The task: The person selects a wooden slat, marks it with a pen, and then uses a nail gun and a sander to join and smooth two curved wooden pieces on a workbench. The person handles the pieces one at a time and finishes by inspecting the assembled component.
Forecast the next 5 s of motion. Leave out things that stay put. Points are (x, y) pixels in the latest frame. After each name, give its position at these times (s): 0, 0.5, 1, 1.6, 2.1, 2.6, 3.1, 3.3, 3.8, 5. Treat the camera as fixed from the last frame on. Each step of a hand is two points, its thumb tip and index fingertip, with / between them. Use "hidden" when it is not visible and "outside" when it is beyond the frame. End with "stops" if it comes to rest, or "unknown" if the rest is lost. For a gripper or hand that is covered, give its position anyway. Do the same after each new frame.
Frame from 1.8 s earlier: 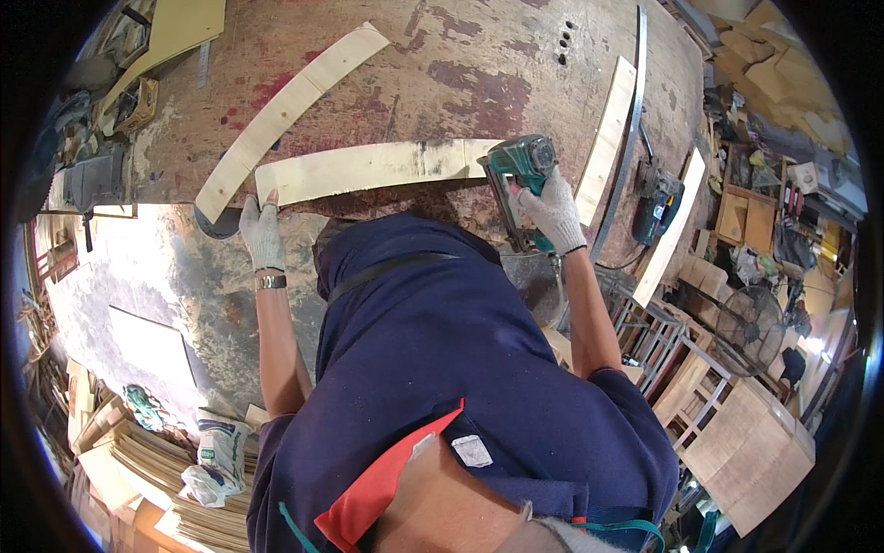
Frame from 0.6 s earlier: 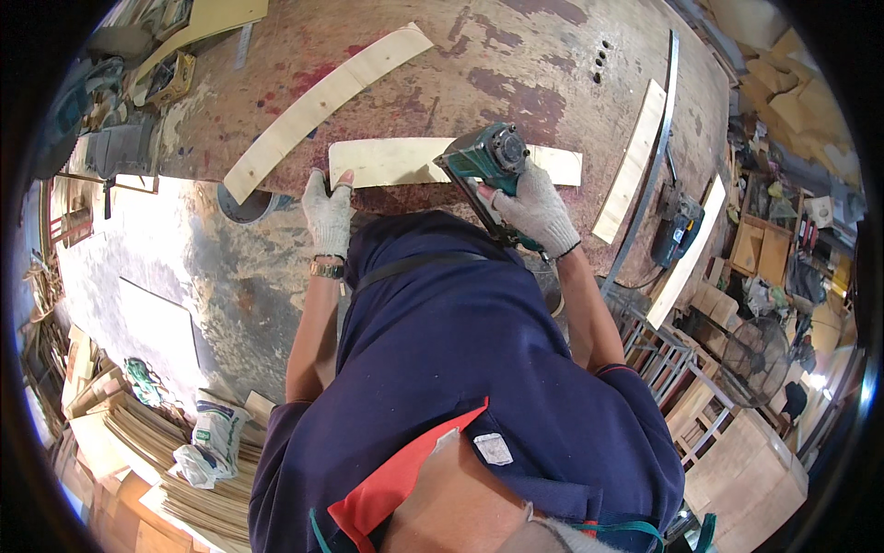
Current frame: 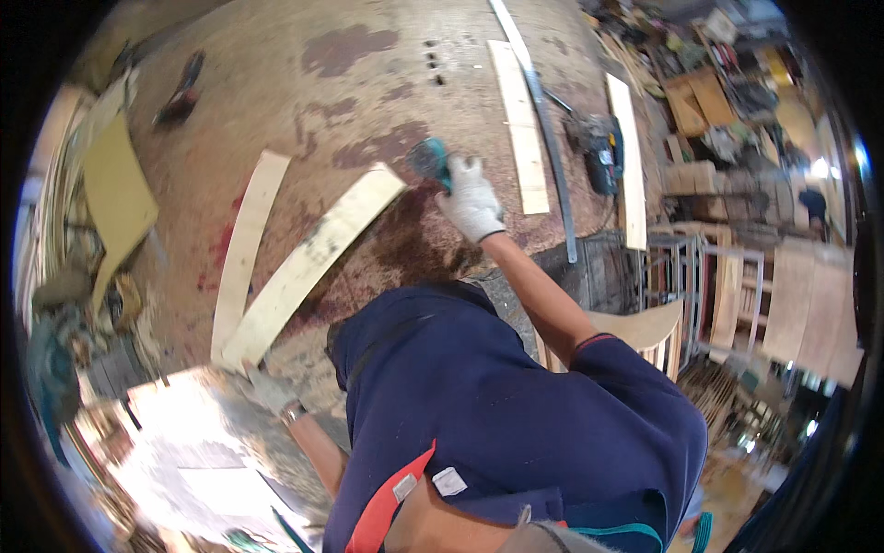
curved wooden slat with dark smudge: (312, 257) (329, 208) (336, 191) (333, 197) (336, 204) (329, 211) (326, 215) (328, 216) (324, 214) (324, 222)
teal nail gun: (437, 166) (454, 189) stops
claw hammer: (557, 102) (557, 102) (548, 85) (554, 84) (530, 17) (353, 218) (345, 220) (350, 221) (358, 187) (396, 151)
left hand: (245, 358)/(239, 359) (279, 325)/(293, 320) (288, 312)/(299, 312) (292, 314)/(299, 313) (299, 306)/(292, 320) (302, 281)/(288, 302) (299, 281)/(288, 297) (299, 281)/(291, 297) (298, 287)/(285, 304) (329, 331)/(297, 318)
right hand: (442, 195)/(451, 160) (525, 110)/(535, 103) (551, 83)/(556, 81) (557, 88)/(565, 89) (523, 35)/(518, 32) (383, 233)/(377, 225) (386, 234)/(373, 222) (381, 239)/(371, 228) (385, 206)/(385, 202) (404, 171)/(409, 164)

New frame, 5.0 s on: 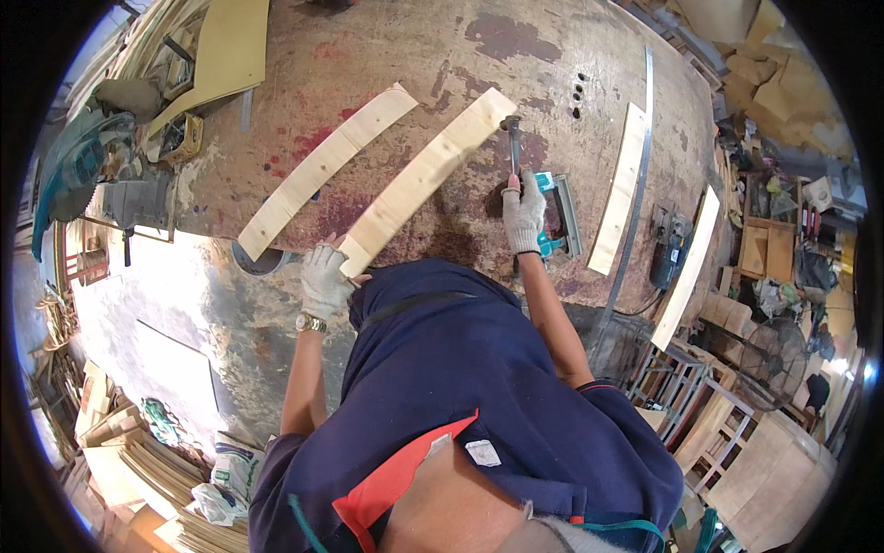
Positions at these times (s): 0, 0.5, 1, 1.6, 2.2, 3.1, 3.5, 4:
curved wooden slat with dark smudge: (421, 176) (433, 172) (436, 170) (446, 160) (448, 157) (289, 92) stops
curved wooden slat with knots: (322, 163) (322, 163) (322, 163) (322, 163) (322, 163) (324, 171) (302, 173) (310, 182)
pale curved wooden slat: (622, 189) (622, 189) (622, 189) (622, 189) (622, 189) (625, 175) (558, 116) (360, 192)
claw hammer: (515, 152) (489, 140) (463, 155) (416, 210) (419, 204) (484, 237) stops
left hand: (367, 272)/(345, 245) (389, 257)/(359, 209) (390, 245)/(367, 203) (398, 232)/(368, 189) (394, 235)/(372, 199) (333, 194)/(306, 168) (304, 208)/(283, 201) (310, 230)/(277, 213)
right hand: (514, 173)/(519, 169) (491, 166)/(494, 162) (470, 180)/(473, 183) (438, 226)/(441, 221) (442, 222)/(445, 217) (592, 237)/(616, 236) (584, 214)/(611, 193) (455, 172)/(452, 135)

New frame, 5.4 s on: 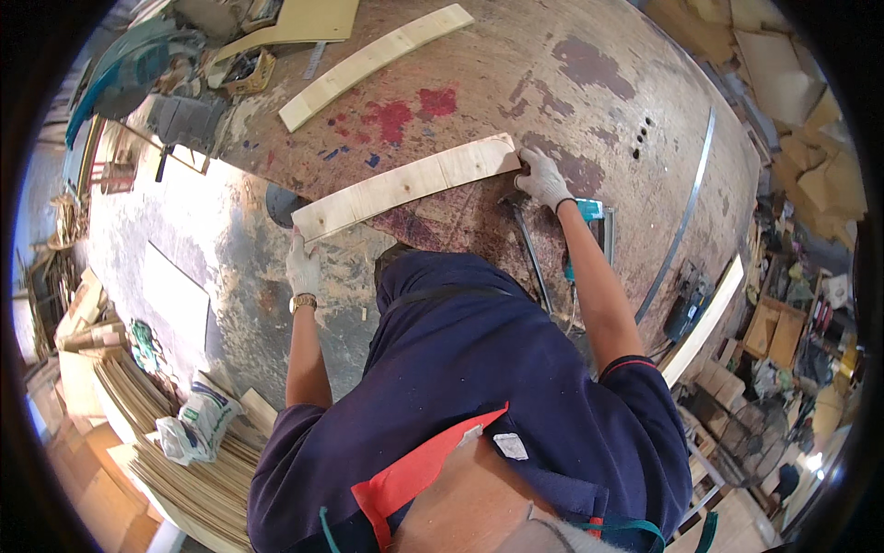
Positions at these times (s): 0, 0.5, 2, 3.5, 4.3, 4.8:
left hand: (311, 250)/(295, 226) (306, 247)/(295, 230) (293, 249)/(294, 231) (299, 238)/(293, 231) (302, 233)/(291, 227) (297, 230)/(301, 225)

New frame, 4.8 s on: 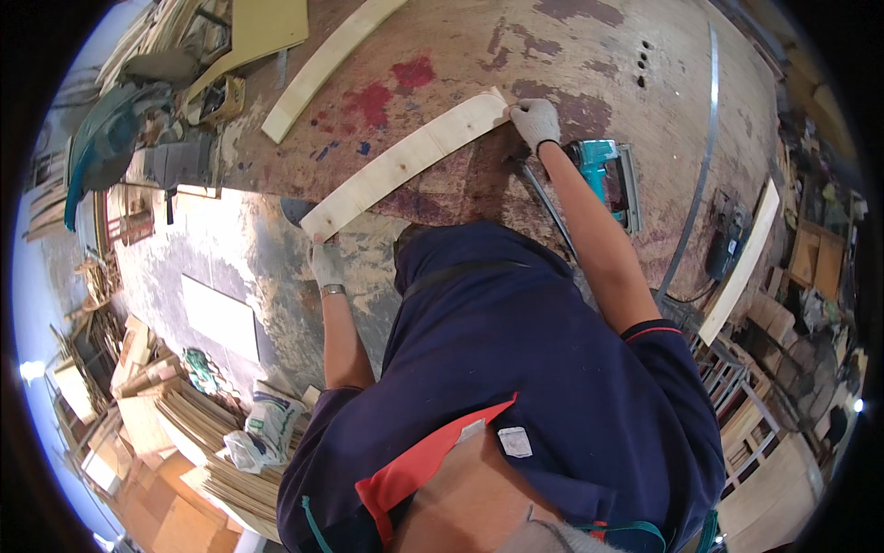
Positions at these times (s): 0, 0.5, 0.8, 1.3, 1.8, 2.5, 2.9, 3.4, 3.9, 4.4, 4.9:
curved wooden slat with knots: (403, 160) (399, 164) (395, 169) (370, 190) (349, 205) (412, 176) (409, 182) (415, 179) (389, 175) (389, 174) (426, 157)
teal nail gun: (606, 176) (606, 177) (600, 155) (412, 164) (380, 188) (547, 142) (511, 132) (510, 130) (529, 115) (554, 116) (627, 156)
left hand: (313, 232)/(316, 226) (298, 247)/(301, 243) (297, 253)/(300, 251) (301, 258)/(307, 262) (301, 258)/(311, 275) (396, 200)/(368, 191) (465, 161)/(457, 127) (322, 236)/(314, 250) (293, 238)/(298, 255) (290, 236)/(298, 258) (333, 228)/(343, 234)
right hand: (508, 109)/(512, 109) (582, 183)/(601, 176) (585, 174)/(608, 156) (427, 189)/(414, 162) (399, 200)/(383, 176) (543, 154)/(542, 126) (516, 143)/(516, 120) (509, 135)/(510, 114) (533, 114)/(525, 109) (563, 109)/(562, 104) (577, 173)/(600, 153)

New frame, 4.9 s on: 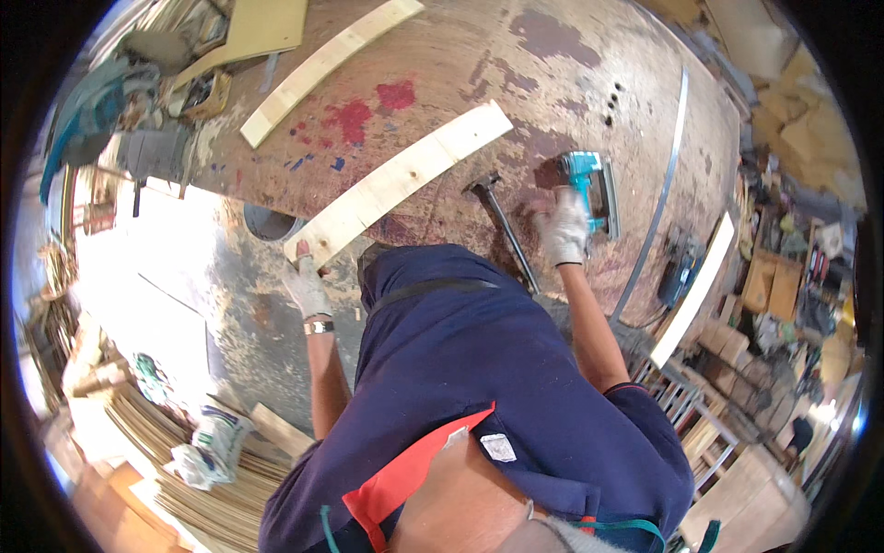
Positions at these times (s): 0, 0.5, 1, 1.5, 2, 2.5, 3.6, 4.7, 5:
curved wooden slat with knots: (396, 178) (401, 173) (405, 171) (396, 170) (441, 174) hidden hidden hidden (461, 137)
pale curved wooden slat: hidden hidden hidden hidden (442, 170) (434, 178) (442, 173) (447, 161) (462, 140)
claw hammer: (506, 228) (520, 142) (511, 138) (523, 141) (546, 179) (524, 158) (385, 215) (663, 169) (672, 197)
left hand: (301, 240)/(308, 247) (306, 237)/(312, 242) (309, 237)/(315, 242) (308, 238)/(302, 238) (357, 234)/(351, 201) (462, 186)/(463, 153) (347, 172)/(326, 155) (457, 183)/(448, 142) (430, 158)/(422, 141)
right hand: (539, 205)/(562, 187) (521, 175)/(523, 171) (510, 174)/(513, 159) (519, 174)/(520, 164) (540, 202)/(543, 205) (526, 198)/(534, 166) (425, 223)/(412, 207) (625, 181)/(638, 172) (638, 235)/(651, 236)

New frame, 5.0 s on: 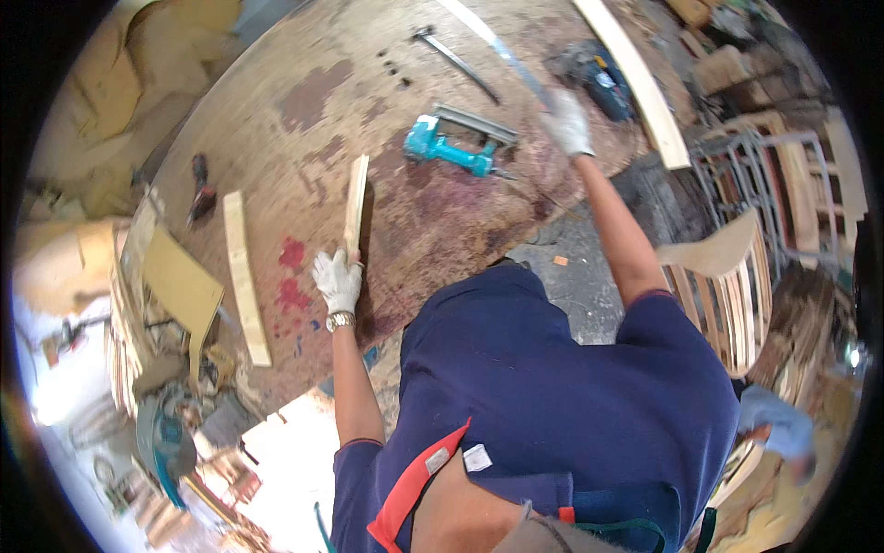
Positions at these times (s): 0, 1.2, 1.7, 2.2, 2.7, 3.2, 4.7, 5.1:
curved wooden slat with knots: (355, 221) (376, 274) (373, 284) (371, 284) (376, 277) (371, 266) (367, 256) (369, 253)
pale curved wooden slat: (358, 221) hidden (375, 287) (371, 284) hidden hidden hidden hidden
dark blue jigsaw: (599, 80) (588, 97) (582, 95) (584, 95) (586, 97) (578, 107) (431, 363) (432, 354)
left hand: (355, 256)/(340, 254) (445, 277)/(434, 244) (427, 258)/(427, 250) (430, 261)/(427, 250) (403, 248)/(372, 249) (414, 252)/(377, 241) (431, 277)/(436, 238) (434, 278)/(438, 235)
right hand: (532, 109)/(545, 93) (604, 87)/(624, 79) (576, 80)/(601, 70) (592, 83)/(617, 76) (604, 75)/(601, 79) (600, 88)/(590, 87) (410, 386)/(426, 380) (412, 373)/(426, 368)

